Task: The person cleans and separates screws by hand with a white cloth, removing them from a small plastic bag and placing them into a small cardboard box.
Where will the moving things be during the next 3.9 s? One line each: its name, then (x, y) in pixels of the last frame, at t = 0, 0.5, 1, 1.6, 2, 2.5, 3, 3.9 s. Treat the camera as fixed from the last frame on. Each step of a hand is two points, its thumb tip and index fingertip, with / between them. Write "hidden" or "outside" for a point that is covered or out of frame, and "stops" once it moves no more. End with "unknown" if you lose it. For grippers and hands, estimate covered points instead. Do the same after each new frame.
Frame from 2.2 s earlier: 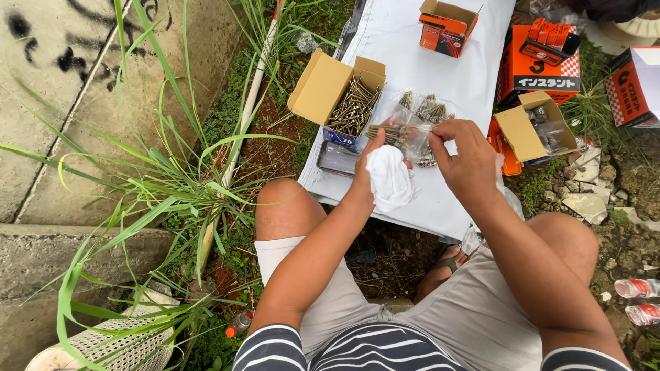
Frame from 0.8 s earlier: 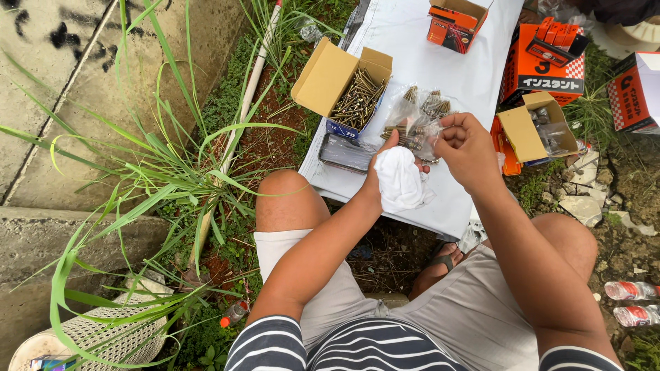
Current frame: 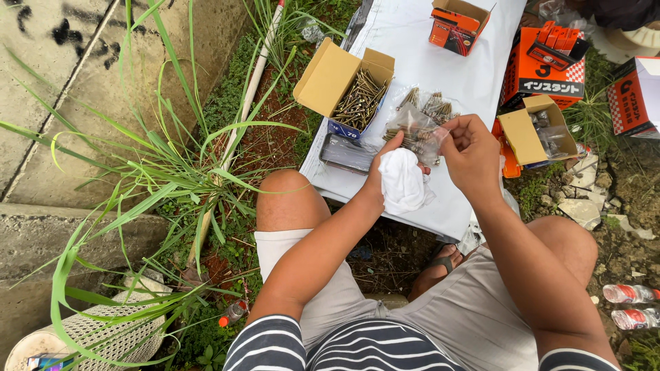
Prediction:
white cloth: (402, 181) (404, 182) (402, 181) (405, 204) (404, 217) (398, 206) (382, 189) (341, 147)
small clear plastic bag of screws: (417, 134) (418, 140) (429, 131) (457, 152) (444, 174) (430, 159) (422, 167) (427, 151)
left hand: (402, 137)/(414, 170) (405, 137)/(411, 165) (406, 137)/(422, 129) (440, 174)/(447, 159) (448, 195)/(452, 187) (433, 168)/(435, 169) (415, 162)/(415, 164) (324, 106)/(344, 105)
right hand: (444, 139)/(446, 134) (447, 139)/(442, 131) (460, 127)/(454, 121) (478, 134)/(466, 133) (451, 156)/(440, 152) (438, 150)/(422, 142) (428, 198)/(408, 151) (429, 147)/(441, 146)

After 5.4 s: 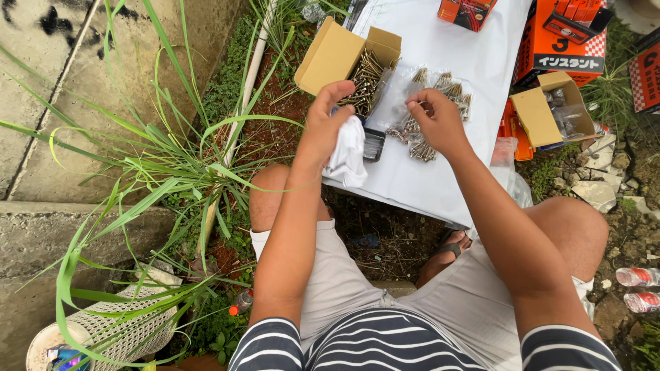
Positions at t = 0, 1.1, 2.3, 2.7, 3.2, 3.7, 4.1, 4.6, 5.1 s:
white cloth: (348, 153) (326, 121) (377, 139) (367, 144) (398, 174) (399, 185) (391, 184) (390, 184) (396, 167)
small clear plastic bag: (377, 95) (311, 67) (368, 93) (372, 87) (432, 139) (434, 152) (429, 152) (434, 153) (421, 120)
long metal screw: hidden hidden (390, 138) (412, 133) (452, 125) (437, 144) hidden hidden hidden
left hand: (353, 111)/(351, 87) (296, 80)/(311, 78) (356, 105)/(369, 97) (359, 101)/(375, 93) (422, 142)/(427, 141) (432, 155)/(438, 152) (426, 154)/(431, 152) (428, 157)/(431, 155) (422, 135)/(414, 106)
right hand: (413, 111)/(411, 110) (354, 99)/(356, 99) (386, 154)/(387, 155) (437, 136)/(433, 132) (477, 130)/(476, 125) (449, 152)/(454, 145) (433, 162)/(443, 154) (426, 178)/(431, 167) (431, 154)/(431, 149)

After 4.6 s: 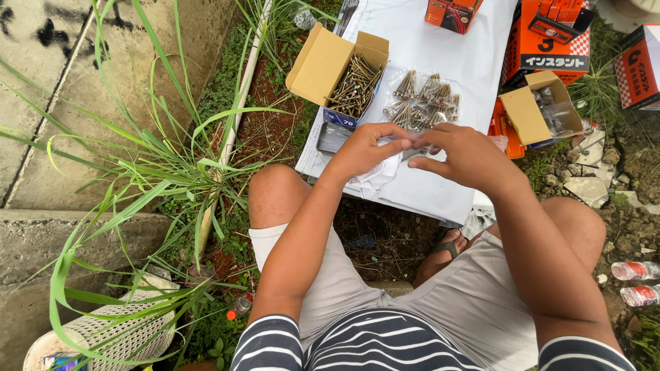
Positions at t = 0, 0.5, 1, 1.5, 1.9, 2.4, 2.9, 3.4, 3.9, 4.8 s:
white cloth: (376, 176) (381, 159) (343, 128) (295, 119) (311, 120) (310, 118) (328, 117) (366, 130) (371, 132) (383, 145)
small clear plastic bag: (417, 144) (404, 112) (348, 77) (269, 59) (291, 52) (283, 57) (311, 72) (350, 86) (345, 95) (379, 82)
long metal screw: hidden hidden hidden hidden hidden (349, 66) (360, 95) (375, 133) (395, 128) (435, 117)
left hand: (412, 148)/(415, 146) (404, 126)/(397, 99) (324, 91)/(340, 81) (265, 83)/(282, 66) (281, 79)/(300, 63) (274, 82)/(291, 68) (312, 94)/(330, 83) (344, 105)/(360, 105) (343, 116)/(353, 107) (363, 107)/(379, 91)
right hand: (409, 168)/(415, 158) (415, 146)/(415, 141) (365, 114)/(360, 112) (346, 110)/(343, 104) (344, 112)/(337, 109) (349, 88)/(349, 89) (330, 117)/(336, 112) (381, 148)/(373, 137) (389, 159)/(370, 147) (463, 137)/(464, 129)

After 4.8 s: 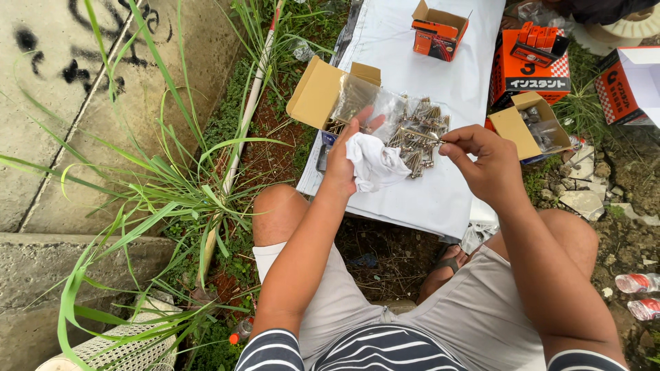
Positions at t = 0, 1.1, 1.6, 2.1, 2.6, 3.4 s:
white cloth: (375, 162) (394, 180) (317, 138) (307, 133) (318, 133) (338, 141)
small clear plastic bag: (369, 105) (400, 128) (295, 84) (282, 84) (293, 85) (311, 97)
long metal screw: hidden hidden hidden hidden (359, 114) (339, 161)
left hand: (355, 128)/(370, 114) (388, 140)/(393, 148) (286, 107)/(305, 94) (280, 107)/(289, 89) (287, 105)/(301, 91) (304, 114)/(317, 100)
right hand: (448, 151)/(447, 145) (410, 154)/(408, 151) (397, 152)/(393, 141) (357, 117)/(349, 109) (364, 122)/(363, 121) (351, 184)/(352, 177)

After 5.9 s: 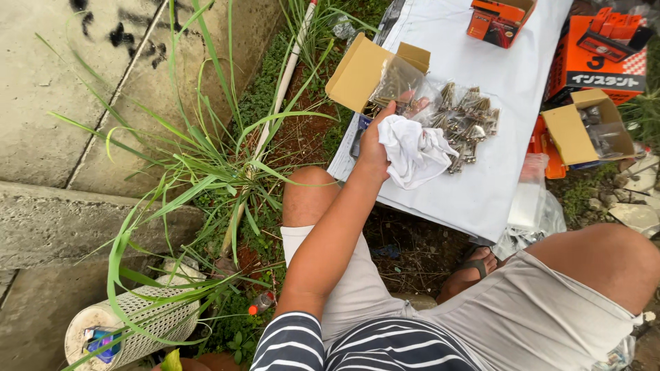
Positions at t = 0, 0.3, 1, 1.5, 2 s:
white cloth: (415, 150) (382, 132) (369, 129) (382, 138) (407, 143)
small clear plastic bag: (402, 91) (362, 75) (343, 68) (370, 84) (387, 89)
left hand: (398, 102)/(414, 106) (356, 92)/(374, 80) (339, 91)/(355, 73) (356, 85)/(376, 85) (382, 106)/(404, 111)

